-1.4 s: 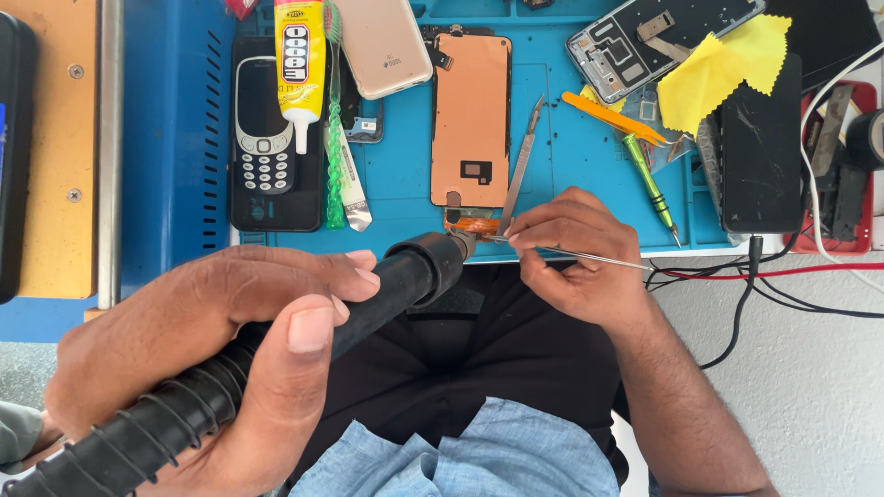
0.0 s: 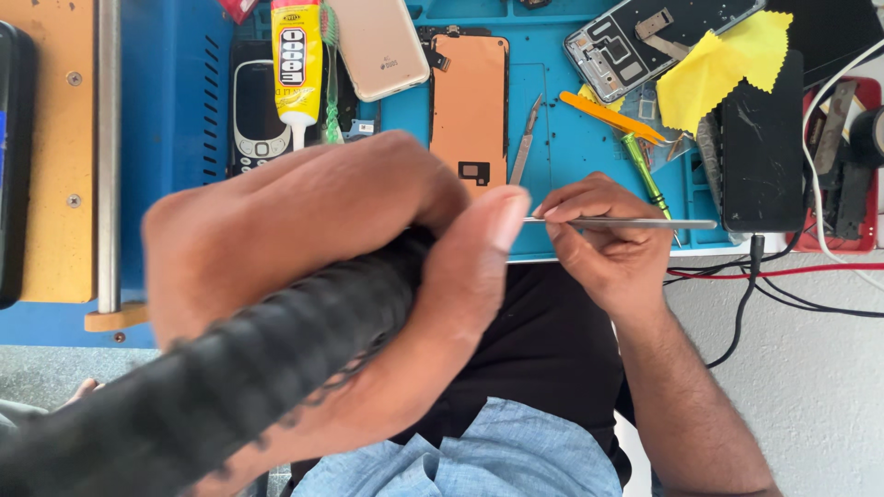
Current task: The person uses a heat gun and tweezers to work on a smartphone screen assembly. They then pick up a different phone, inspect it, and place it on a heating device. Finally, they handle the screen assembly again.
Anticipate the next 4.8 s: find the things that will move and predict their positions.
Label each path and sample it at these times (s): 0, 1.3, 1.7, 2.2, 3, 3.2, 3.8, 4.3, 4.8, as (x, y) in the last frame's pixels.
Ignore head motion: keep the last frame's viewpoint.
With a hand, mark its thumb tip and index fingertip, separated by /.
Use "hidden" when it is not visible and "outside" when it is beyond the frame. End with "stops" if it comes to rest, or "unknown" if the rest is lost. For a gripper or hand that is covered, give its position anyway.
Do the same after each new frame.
black heat gun: (345, 311) (378, 284) (381, 283) (377, 286) (374, 407) (376, 419) (390, 420) (392, 410) (392, 410)
metal tweezers: (619, 222) (623, 222) (623, 221) (621, 221) (578, 244) (572, 249) stops
left hand: (503, 204)/(443, 238) (530, 185)/(465, 239) (549, 191)/(476, 246) (541, 186)/(466, 229) (332, 459)/(340, 418) (339, 479)/(326, 474) (385, 446)/(362, 461) (381, 437)/(370, 444) (379, 439)/(371, 443)
right hand: (550, 226)/(555, 217) (550, 226)/(556, 217) (551, 225)/(554, 216) (551, 225)/(555, 216) (533, 250)/(527, 239) (528, 253)/(523, 242) stops

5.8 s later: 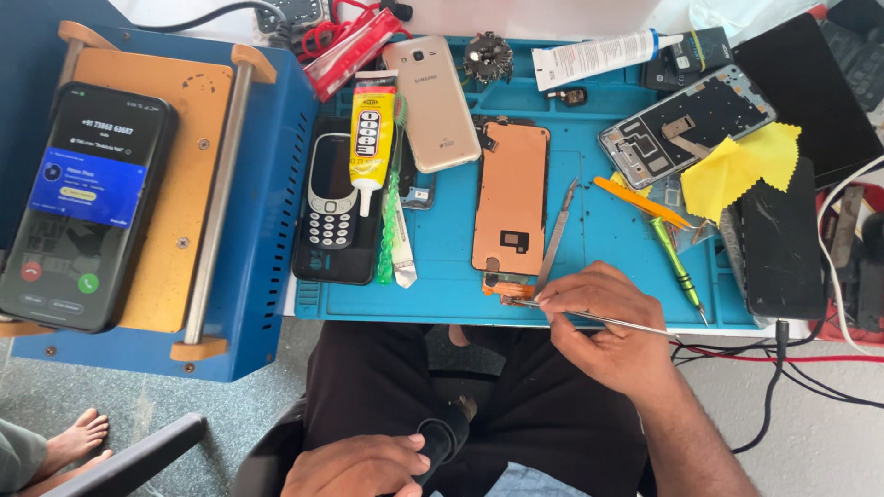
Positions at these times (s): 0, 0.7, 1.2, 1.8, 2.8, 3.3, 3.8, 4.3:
black heat gun: (425, 453) (426, 447) (434, 442) (441, 435) stops
left hand: (412, 472)/(397, 467) (421, 468)/(401, 472) (428, 470)/(409, 469) (409, 458)/(404, 440) (413, 455)/(403, 435) (391, 459)/(366, 419) (377, 438)/(376, 414) (401, 463)/(384, 442)

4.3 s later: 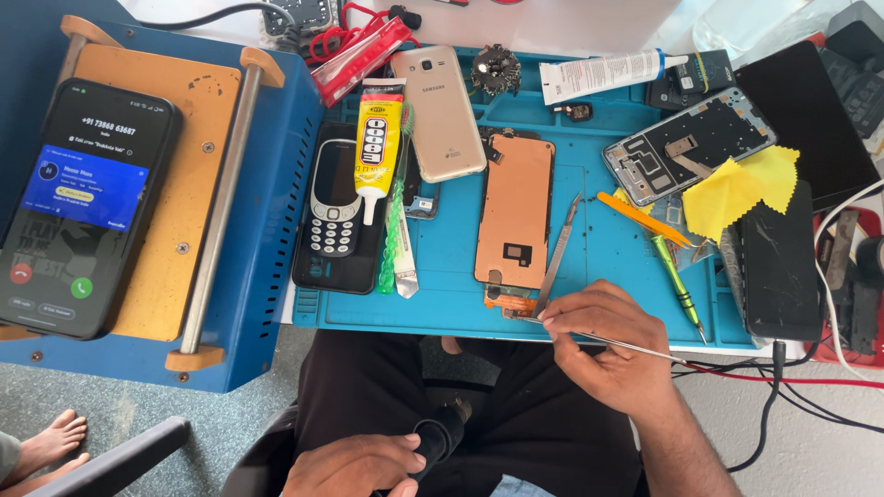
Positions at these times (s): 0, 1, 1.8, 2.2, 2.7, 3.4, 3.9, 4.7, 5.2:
black heat gun: (430, 445) (428, 444) (426, 448) (419, 456) (387, 484) outside outside outside outside
metal tweezers: (601, 340) (600, 339) (600, 333) (615, 334) (640, 319) (642, 284) stops
left hand: (395, 475)/(377, 452) (400, 470)/(386, 453) (401, 471)/(383, 455) (385, 478)/(371, 464) outside outside outside outside (145, 222)/(2, 120)
right hand: (557, 334)/(552, 327) (557, 332)/(552, 324) (561, 331)/(559, 323) (573, 332)/(570, 326) (588, 328)/(582, 320) (609, 289)/(608, 292) (615, 292)/(615, 295) (625, 285)/(625, 289) (614, 289)/(616, 292)

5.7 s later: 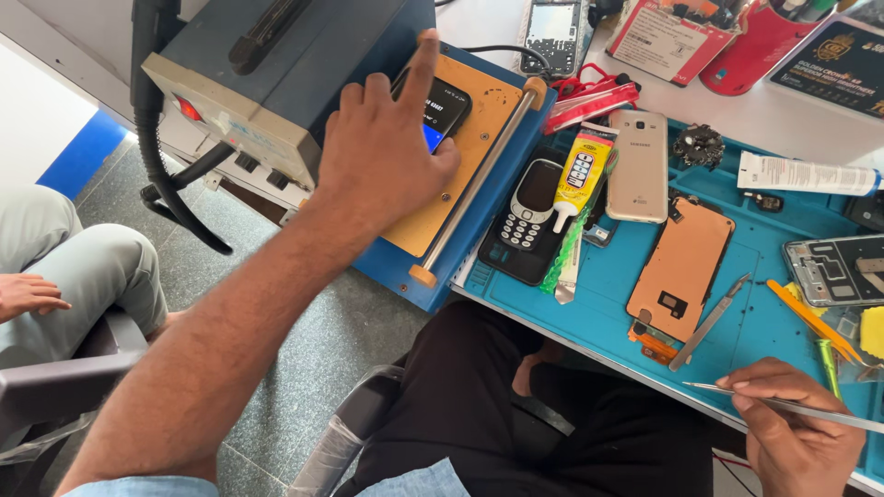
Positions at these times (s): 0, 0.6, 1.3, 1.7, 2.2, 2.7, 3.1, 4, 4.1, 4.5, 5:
metal tweezers: (787, 406) (785, 408) (780, 407) (779, 406) (778, 404) (779, 406) (780, 407) (795, 420) (795, 421) (787, 421) (762, 417)
smartphone in black case: (421, 131) (423, 131) (423, 132) (422, 126) (392, 151) stops
left hand: (442, 150)/(421, 36) (433, 162)/(420, 33) (445, 179)/(430, 38) (445, 160)/(396, 13) (419, 143)/(388, 68) (300, 237)/(337, 217) (302, 224)/(351, 180) (460, 390)/(478, 374) (464, 396)/(481, 379) (491, 424)/(502, 417) (536, 442)/(533, 440)
right hand: (740, 393)/(742, 396) (738, 397)/(739, 397) (736, 396)/(739, 395) (735, 396)/(738, 397) (740, 395)/(741, 395) (746, 396)/(744, 400) (743, 399)/(743, 400) (727, 407)/(739, 401) (725, 407)/(737, 401) (720, 408)/(731, 402) (713, 383)/(709, 358)

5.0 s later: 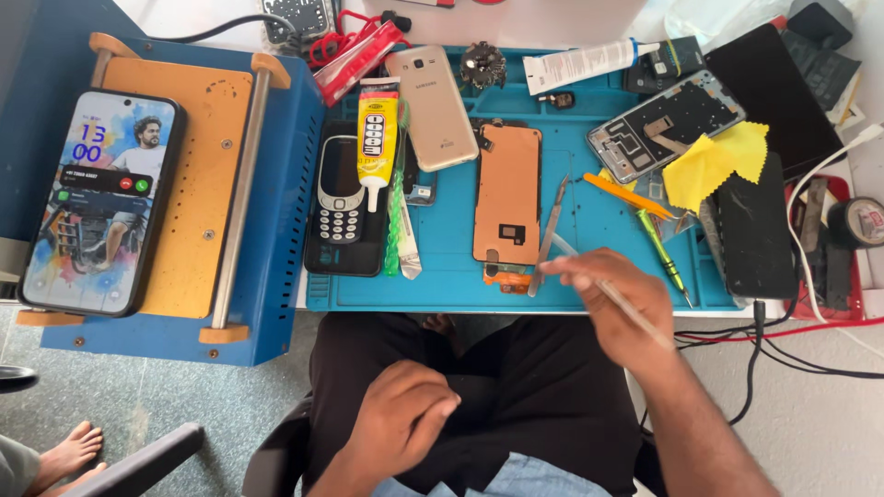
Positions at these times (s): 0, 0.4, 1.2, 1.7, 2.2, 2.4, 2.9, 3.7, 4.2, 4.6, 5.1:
metal tweezers: (613, 294) (600, 305) (609, 237) hidden hidden hidden hidden hidden hidden hidden hidden
metal scalpel: (548, 236) (558, 238) (554, 267) stops
copper-backed smartphone screen assembly: (507, 196) (507, 196) (507, 196) (507, 196) (513, 183) (537, 222) (611, 190) (592, 282) (582, 290) (579, 290) (573, 291)
left hand: (450, 405)/(447, 404) (456, 398)/(452, 394) (446, 385)/(443, 380) (443, 376)/(442, 369) (447, 371)/(443, 369) (447, 373)/(443, 370) (470, 397)/(473, 378) (534, 401)/(528, 402) (528, 409)/(526, 420) (531, 417)/(522, 421) (552, 419)/(523, 408)
right hand: (570, 282)/(559, 261) (566, 289)/(560, 269) (559, 280)/(596, 198) (561, 209)/(565, 169) (488, 190)/(531, 131) (515, 170)/(545, 111) (644, 189)/(645, 116) (627, 280)/(620, 208) (613, 283)/(613, 220) (612, 284)/(609, 221) (606, 290)/(606, 223)

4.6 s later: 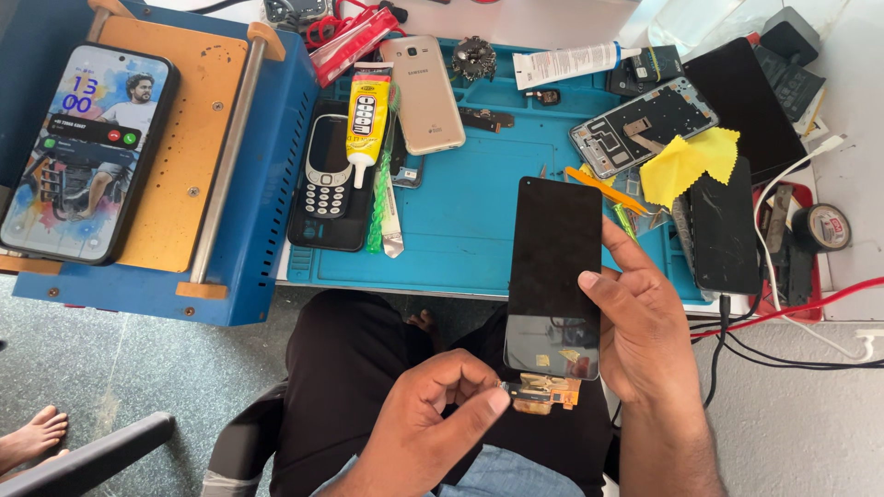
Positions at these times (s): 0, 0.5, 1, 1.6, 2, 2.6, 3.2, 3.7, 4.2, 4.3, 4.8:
metal scalpel: (530, 250) (530, 250) (530, 250) (530, 250) (530, 250) (530, 250) (530, 250) (553, 202) (577, 238) (554, 276) (513, 364)
copper-backed smartphone screen assembly: (555, 279) (549, 281) (529, 292) (512, 303) (506, 305) (451, 281) (419, 274) (426, 270) (428, 277) (426, 276) (415, 279)
left hand: (503, 401)/(495, 406) (524, 406)/(497, 395) (500, 389)/(495, 387) (494, 388)/(492, 352) (476, 370)/(462, 311) (452, 359)/(451, 342) (436, 348)/(430, 323) (438, 342)/(434, 322) (436, 347)/(436, 324) (439, 346)/(438, 320) (441, 349)/(432, 315)
right hand: (588, 277)/(588, 219) (581, 282)/(585, 219) (556, 295)/(563, 228) (539, 316)/(556, 246) (532, 319)/(550, 247) (498, 382)/(497, 356) (582, 263)/(581, 248) (557, 224)/(566, 227) (607, 274)/(603, 256) (589, 319)/(584, 290) (541, 378)/(527, 342)

